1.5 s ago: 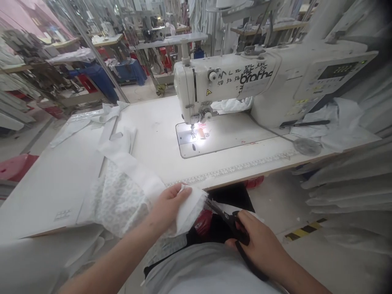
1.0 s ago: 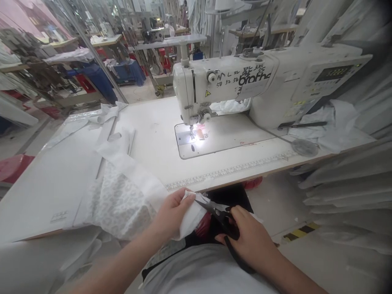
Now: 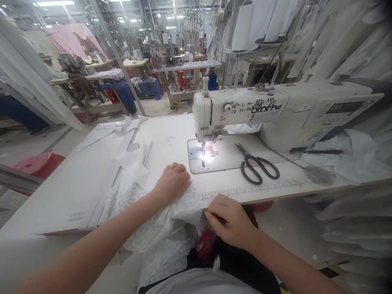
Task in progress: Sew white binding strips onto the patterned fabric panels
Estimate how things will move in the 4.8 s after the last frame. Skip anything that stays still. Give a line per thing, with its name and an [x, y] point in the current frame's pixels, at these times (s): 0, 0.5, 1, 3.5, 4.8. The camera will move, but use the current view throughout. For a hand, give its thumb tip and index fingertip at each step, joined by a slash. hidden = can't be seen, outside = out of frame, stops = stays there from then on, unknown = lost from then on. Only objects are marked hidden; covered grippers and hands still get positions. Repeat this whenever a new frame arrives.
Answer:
patterned fabric panel with white binding: [141, 208] [143, 200] [149, 216] hidden hidden
patterned fabric panel with small patch: hidden hidden hidden [173, 208] [169, 189]
white binding strip: hidden hidden hidden [241, 237] [236, 228]
left hand: [189, 182]/[188, 183] [196, 188]/[201, 179] [227, 267]/[227, 267] [178, 191]/[183, 183] [218, 225]/[218, 193]
right hand: [207, 215]/[205, 220] [216, 207]/[210, 189] [218, 269]/[221, 241] [211, 258]/[214, 262] [248, 231]/[258, 258]

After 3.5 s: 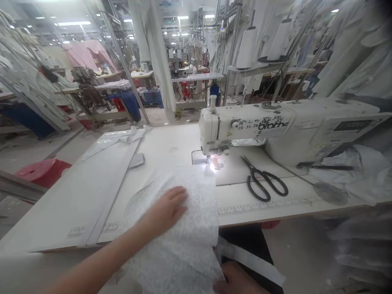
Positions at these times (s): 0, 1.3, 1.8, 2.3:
patterned fabric panel with small patch: [178, 225] [177, 208] stops
white binding strip: [251, 261] [247, 252] [213, 246] [237, 270]
left hand: [183, 207]/[189, 197] [229, 251]/[227, 213] [163, 224]/[164, 225] [256, 266]/[258, 257]
right hand: [219, 285]/[221, 290] [264, 262]/outside [281, 260]/[278, 270] [233, 209]/[251, 224]

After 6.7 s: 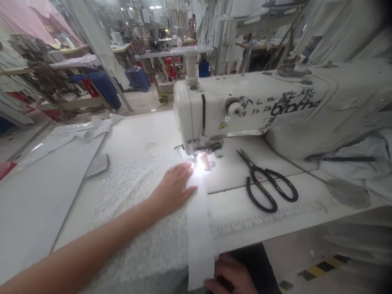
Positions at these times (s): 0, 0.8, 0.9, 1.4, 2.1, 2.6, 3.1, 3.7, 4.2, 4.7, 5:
patterned fabric panel with small patch: [141, 216] [152, 217] [151, 217] [150, 218] [141, 220] [141, 207] [144, 198] [149, 212] [154, 213] [154, 210] [155, 210]
white binding strip: [200, 225] [203, 225] [203, 224] [205, 230] [199, 227] [198, 210] [199, 198] [208, 225] [210, 227] [210, 223] [211, 224]
left hand: [195, 185]/[197, 171] [181, 206]/[181, 186] [181, 205]/[181, 185] [183, 213]/[193, 199] [196, 218]/[195, 194] [190, 173]/[189, 161] [196, 266]/[211, 231] outside outside outside outside
right hand: [208, 281]/[207, 288] outside outside outside [219, 283]/outside [209, 203]/[202, 212] [237, 275]/[222, 267] outside outside outside outside

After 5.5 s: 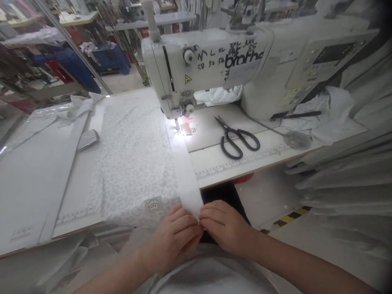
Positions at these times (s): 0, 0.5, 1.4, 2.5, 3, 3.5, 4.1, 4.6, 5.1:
patterned fabric panel with small patch: [136, 159] [130, 164] [132, 144] [130, 131] [131, 132] [131, 128] [128, 130] [126, 136] [93, 148]
white binding strip: [185, 167] [180, 173] [171, 143] [165, 125] [164, 126] [160, 115] [155, 110] [155, 119] [62, 179]
left hand: [196, 232]/[203, 232] [179, 183]/[181, 167] [172, 150]/[175, 139] [169, 148]/[178, 141] [170, 149]/[178, 139] [168, 139]/[175, 132] [165, 127]/[171, 132] [152, 126]/[153, 129] unknown
right hand: [205, 229]/[197, 230] [197, 214]/[188, 219] [181, 152]/[178, 159] [186, 140]/[177, 141] [184, 143]/[177, 142] [184, 141]/[181, 138] [187, 141]/[182, 138] [184, 143]/[177, 143] [120, 198]/[120, 168]

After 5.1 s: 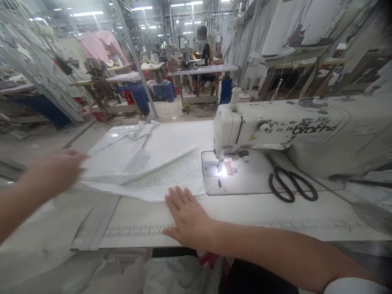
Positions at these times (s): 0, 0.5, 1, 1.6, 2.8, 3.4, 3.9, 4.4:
black scissors: [285, 178] [285, 178] [285, 178] [285, 178] [285, 178] [285, 178] [246, 219] [241, 245]
patterned fabric panel with small patch: [156, 170] [149, 173] [163, 161] [166, 161] [155, 159] [146, 168] [137, 186] [144, 205]
white binding strip: [132, 192] [127, 196] [147, 179] [154, 177] [139, 179] [118, 193] [121, 206] [127, 228]
right hand: [167, 224]/[170, 191] [222, 210]/[215, 192] [230, 188]/[223, 177] [228, 187]/[223, 174] [249, 181]/[245, 174] unknown

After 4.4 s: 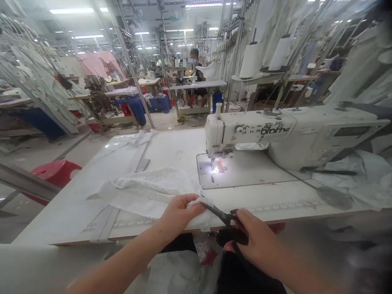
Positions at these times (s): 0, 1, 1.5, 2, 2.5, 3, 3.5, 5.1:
black scissors: [230, 221] [228, 204] [250, 225] [267, 181] [273, 169] stops
patterned fabric panel with small patch: [153, 189] [164, 186] [163, 188] [162, 185] [163, 184] [176, 203] [153, 228] [192, 277]
white binding strip: [141, 205] [148, 204] [147, 204] [141, 202] [149, 202] [156, 222] [140, 250] [182, 265]
left hand: [208, 205]/[207, 209] [218, 210]/[217, 213] [218, 212]/[215, 214] [197, 205]/[203, 198] [207, 208]/[208, 196] [233, 256]/[233, 249] [211, 235]/[215, 227] [186, 260]/[186, 253]
right hand: [230, 240]/[239, 236] [222, 210]/[226, 205] [246, 242]/[260, 231] [267, 187]/[272, 184] [212, 211]/[217, 218] [240, 248]/[240, 237] [224, 241]/[231, 246] [203, 247]/[203, 245]

